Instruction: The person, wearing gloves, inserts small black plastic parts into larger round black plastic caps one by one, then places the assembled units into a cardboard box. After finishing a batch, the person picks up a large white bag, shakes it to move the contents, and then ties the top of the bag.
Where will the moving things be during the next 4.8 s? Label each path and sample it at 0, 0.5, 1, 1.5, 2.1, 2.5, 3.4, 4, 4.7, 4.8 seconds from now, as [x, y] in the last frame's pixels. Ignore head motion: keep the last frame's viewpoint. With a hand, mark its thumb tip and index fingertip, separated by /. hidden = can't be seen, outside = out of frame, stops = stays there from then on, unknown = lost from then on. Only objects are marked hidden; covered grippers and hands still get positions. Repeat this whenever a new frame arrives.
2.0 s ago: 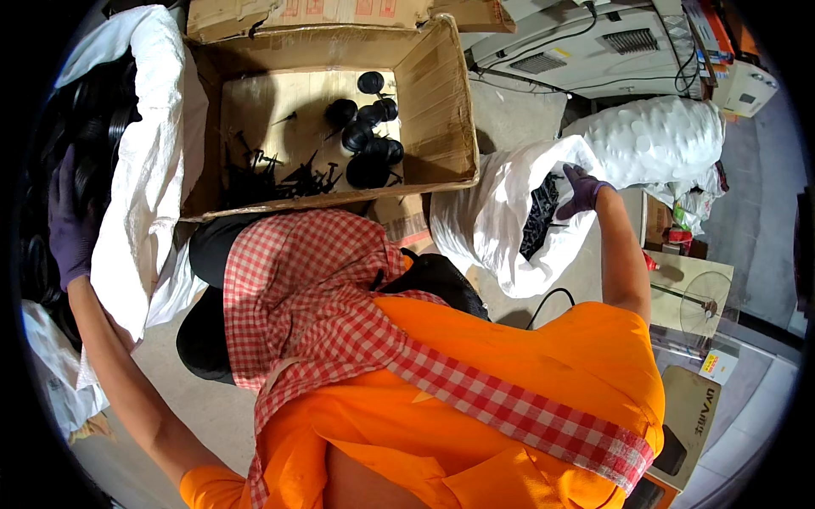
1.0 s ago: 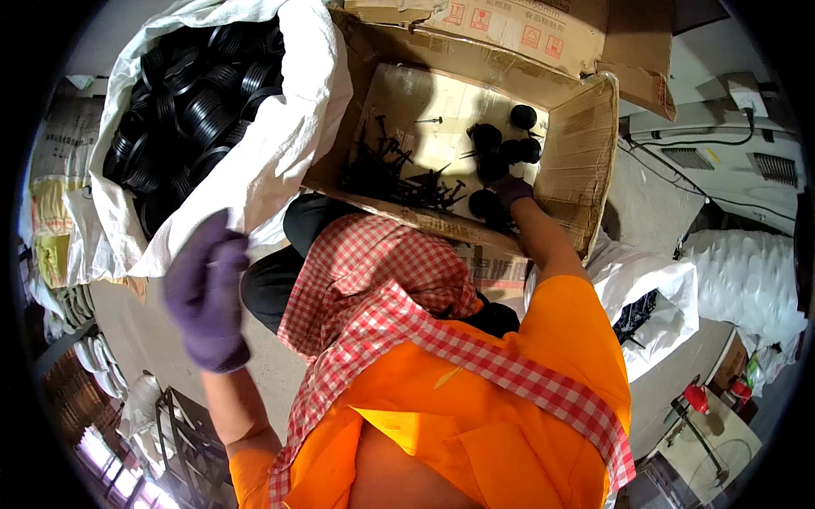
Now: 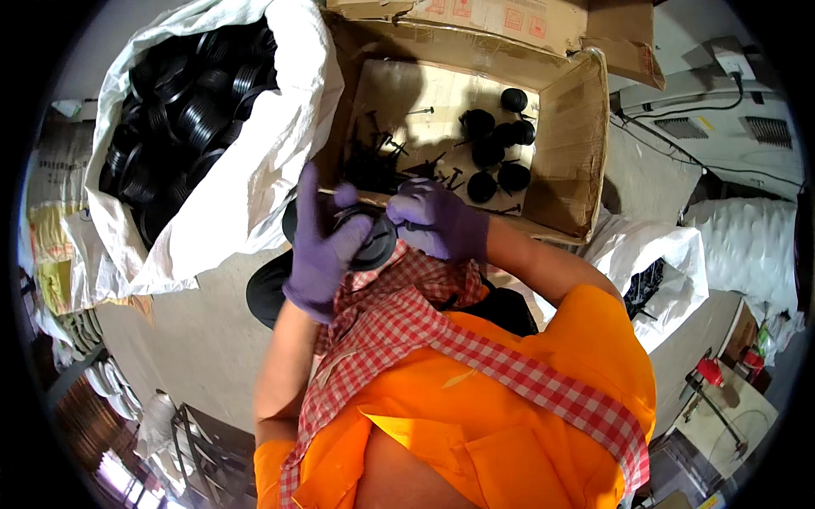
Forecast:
round black plastic cap: [364, 237] [282, 229] [349, 271] [169, 159] stops
round black plastic cap: [418, 204] [416, 247] [316, 205] hidden hidden hidden hidden hidden hidden hidden
round black plastic cap: [476, 123] [476, 123] [475, 123] [474, 122] [411, 118] [372, 220] [320, 226] [388, 240] [220, 91] [220, 91]
round black plastic cap: hidden hidden hidden hidden hidden [381, 169] [439, 240] [392, 210] hidden hidden
round black plastic cap: hidden hidden hidden hidden hidden hidden [448, 128] [448, 128] [468, 125] [466, 123]
bunch of thin black plastic stems: [410, 225] [443, 163] hidden hidden hidden hidden [416, 180] hidden hidden hidden
left hand: [364, 231]/[350, 187] [340, 240]/[326, 197] [315, 252]/[307, 200] [379, 267]/[378, 219] [379, 209]/[372, 180] [367, 218]/[367, 191] [330, 234]/[342, 205] [376, 230]/[380, 194] [310, 236]/[290, 180] [385, 228]/[381, 191]
right hand: [400, 234]/[401, 219] [407, 200]/[405, 222] [451, 122]/[447, 113] [453, 134]/[460, 126] [429, 160]/[423, 149] [431, 184]/[415, 151] [396, 228]/[395, 234] [388, 190]/[374, 177] [484, 155]/[477, 145] [476, 149]/[469, 141]

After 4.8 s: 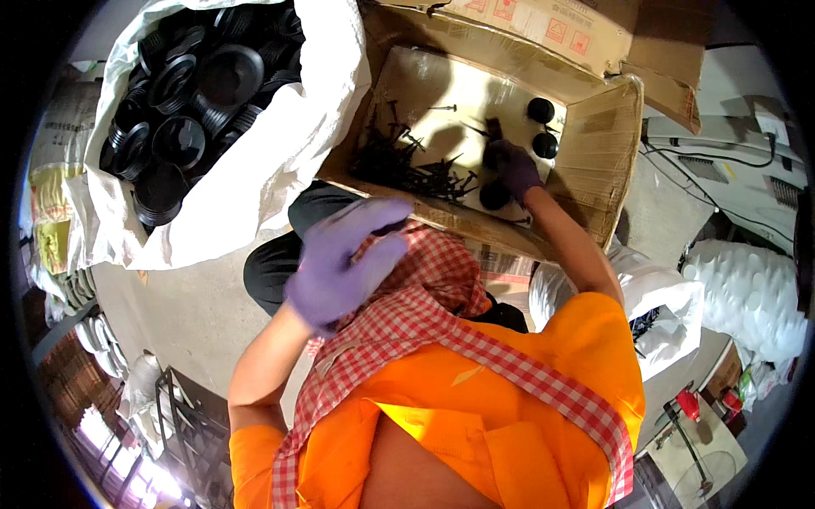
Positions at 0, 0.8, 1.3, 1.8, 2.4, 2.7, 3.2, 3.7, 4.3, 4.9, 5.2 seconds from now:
round black plastic cap: [497, 155] [383, 240] [370, 242] [272, 198] hidden hidden hidden hidden hidden hidden hidden
round black plastic cap: [493, 130] [462, 171] [415, 235] [265, 165] hidden hidden hidden hidden hidden hidden hidden
round black plastic cap: hidden [528, 195] [528, 195] [525, 190] [524, 187] [474, 160] [395, 203] [328, 236] [374, 249] [164, 134] [164, 134]
bunch of thin black plastic stems: hidden [425, 235] [453, 167] hidden hidden hidden [441, 201] [439, 224] hidden hidden hidden
left hand: [398, 245]/[399, 205] [373, 237]/[385, 213] [360, 237]/[377, 191] [245, 197]/[205, 138] [370, 244]/[376, 202] [408, 231]/[406, 174] [391, 196]/[391, 176] [338, 247]/[353, 198] [356, 254]/[371, 202] [275, 212]/[200, 164] [385, 251]/[388, 212]
right hand: [498, 158]/[492, 149] [422, 240]/[410, 226] [406, 208]/[396, 199] [515, 151]/[515, 148] [526, 171]/[528, 172] [509, 159]/[511, 157] [436, 205]/[427, 174] [425, 263]/[430, 270] [463, 142]/[455, 130] [480, 181]/[485, 173] [463, 165]/[470, 162]

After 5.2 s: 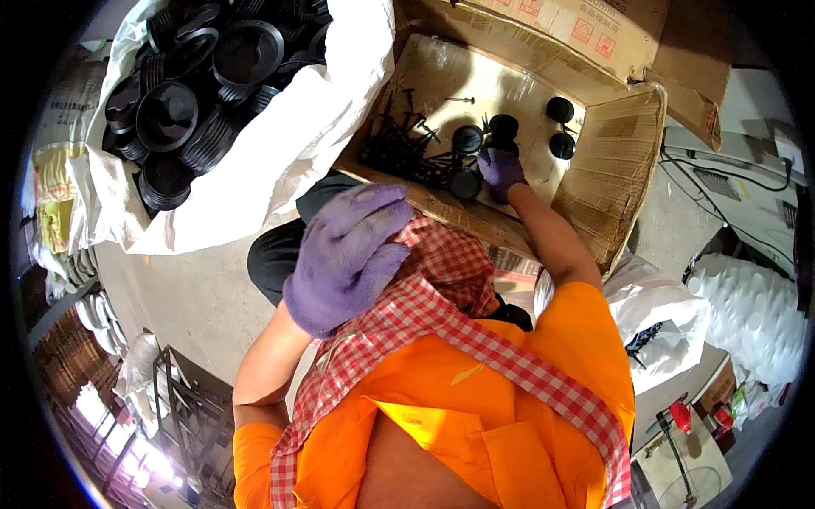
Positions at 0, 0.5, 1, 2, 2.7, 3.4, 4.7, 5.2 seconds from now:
round black plastic cap: [499, 150] [379, 199] [343, 239] [97, 149] [96, 148] [96, 148] [114, 136] [115, 120]
round black plastic cap: [467, 139] [467, 139] [467, 139] [467, 139] [426, 158] [390, 242] hidden hidden
round black plastic cap: hidden hidden hidden hidden hidden [505, 154] [505, 154] [463, 131]
round black plastic cap: hidden [502, 191] [502, 191] [502, 191] [502, 191] [502, 191] [500, 193] [448, 189]
bunch of thin black plastic stems: hidden [437, 212] [460, 162] hidden [511, 152] [439, 219] hidden [533, 148]
left hand: [399, 251]/[404, 210] [387, 196]/[392, 172] [336, 237]/[353, 183] [94, 163]/[82, 147] [426, 197]/[394, 131] [372, 243]/[391, 206] [113, 127]/[89, 103] [456, 206]/[441, 145]
right hand: [477, 159]/[484, 156] [424, 224]/[419, 187] [436, 207]/[429, 216] [481, 124]/[484, 113] [491, 167]/[493, 160] [426, 273]/[421, 259] [499, 180]/[503, 179] [500, 177]/[494, 176]

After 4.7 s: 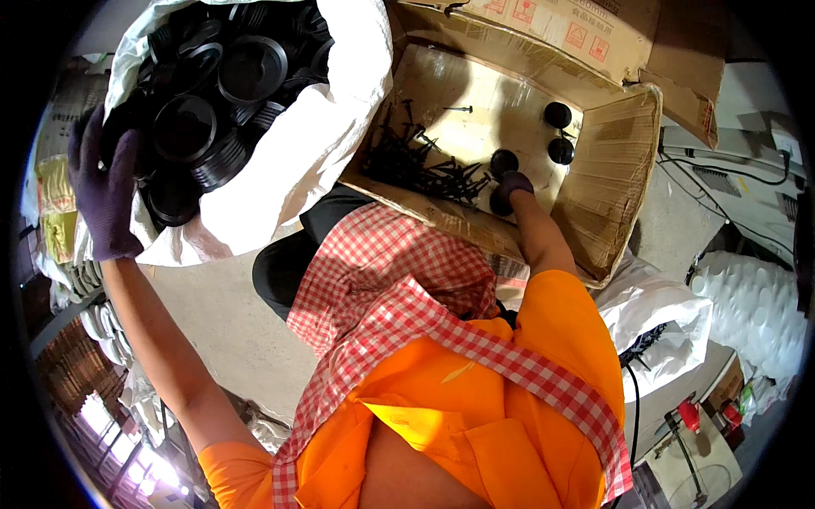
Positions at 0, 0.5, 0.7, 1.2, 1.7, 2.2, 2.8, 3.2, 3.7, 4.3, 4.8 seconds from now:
round black plastic cap: [558, 115] [558, 115] [558, 115] [558, 115] [558, 115] [558, 115] [559, 120] [514, 154] [448, 243] [417, 380] [426, 353]
round black plastic cap: [560, 150] [560, 150] [560, 150] [560, 150] [560, 150] [560, 150] [544, 144] [461, 211] [416, 283] [369, 354] [363, 413]
round black plastic cap: [504, 164] [462, 141] [451, 156] [479, 270] [454, 207] [127, 126] hidden hidden hidden hidden hidden
round black plastic cap: [502, 201] [449, 199] [419, 217] [404, 259] [443, 221] [141, 131] hidden hidden hidden hidden hidden
bunch of thin black plastic stems: hidden [532, 157] [532, 170] [453, 232] [471, 160] [574, 154] [541, 177] [491, 210] [468, 244] [436, 291] [589, 317]
left hand: [119, 137]/[96, 113] [457, 215]/[441, 155] [421, 225]/[427, 188] [391, 257]/[422, 230] [435, 226]/[438, 181] [116, 157]/[88, 131] [293, 259]/[270, 215] [446, 186]/[450, 168] [415, 249]/[421, 227] [374, 313]/[401, 287] [442, 268]/[459, 235]
right hand: [500, 188]/[504, 187] [500, 186]/[494, 185] [497, 202]/[488, 181] [449, 277]/[450, 271] [442, 162]/[439, 149] [559, 151]/[567, 158] [530, 151]/[535, 150] [466, 218]/[460, 209] [456, 249]/[444, 222] [440, 320]/[440, 311] [486, 168]/[487, 159]

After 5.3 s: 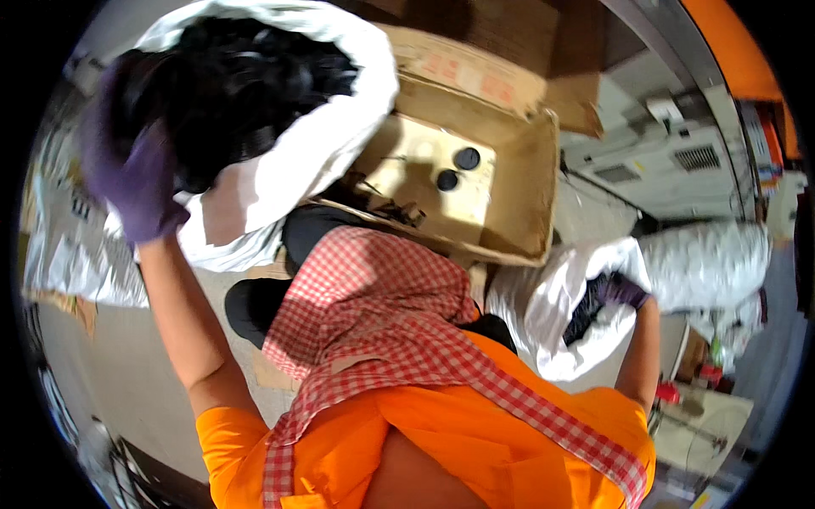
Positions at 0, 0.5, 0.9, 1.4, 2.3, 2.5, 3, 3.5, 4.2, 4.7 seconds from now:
large white woven sack of black caps: [248, 127] [248, 127] [218, 124] [264, 143] [196, 165] [171, 171] hidden hidden hidden [38, 294]
round black plastic cap: [153, 89] [141, 105] hidden hidden hidden hidden hidden hidden hidden hidden
round black plastic cap: [138, 115] [153, 132] hidden hidden hidden hidden hidden hidden hidden hidden
left hand: [166, 102]/[140, 57] [151, 122]/[110, 108] [101, 134]/[85, 125] [139, 171]/[133, 172] [101, 238]/[108, 244] [107, 244]/[112, 244] unknown
right hand: [614, 285]/[615, 271] [534, 151]/[537, 143] [348, 70]/[364, 49] [404, 127]/[400, 107] [275, 116]/[294, 131] [231, 87]/[244, 96] unknown

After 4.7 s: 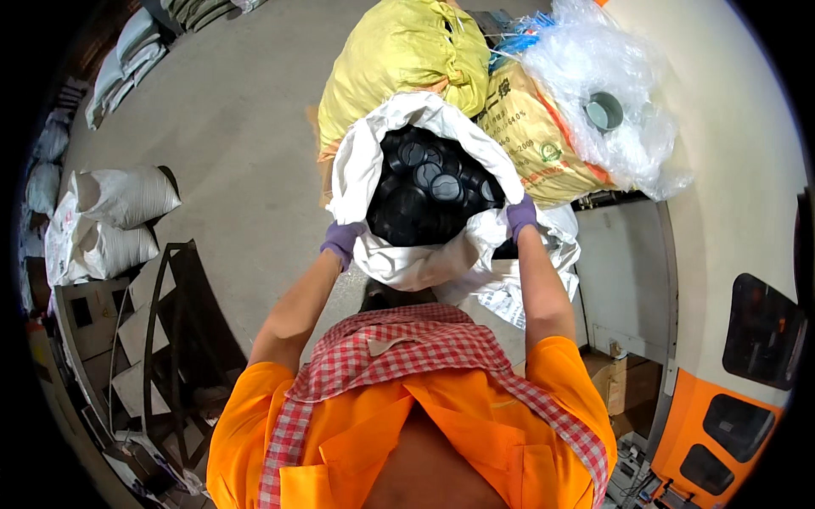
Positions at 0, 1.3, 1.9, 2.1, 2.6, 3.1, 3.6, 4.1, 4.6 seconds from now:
large white woven sack of black caps: [427, 188] [440, 196] [437, 199] [437, 200] [455, 196] [442, 194] [454, 176] [474, 179] [474, 179]
small white woven sack of black caps: [509, 248] [509, 248] [509, 248] [523, 251] [525, 250] [557, 246] [557, 246] [519, 250] [528, 249]
left hand: [366, 226]/[362, 220] [362, 228]/[361, 224] [353, 228]/[350, 227] [347, 226]/[335, 217] [426, 254]/[425, 216] [366, 188]/[341, 170] [328, 163]/[330, 162] [457, 235]/[465, 193] [445, 283]/[455, 253]
right hand: [512, 203]/[515, 195] [509, 227]/[530, 234] [504, 239]/[492, 239] [514, 270]/[527, 275] [508, 263]/[520, 291] [495, 220]/[503, 196] [522, 168]/[520, 146] [517, 269]/[523, 292] [487, 251]/[487, 258]

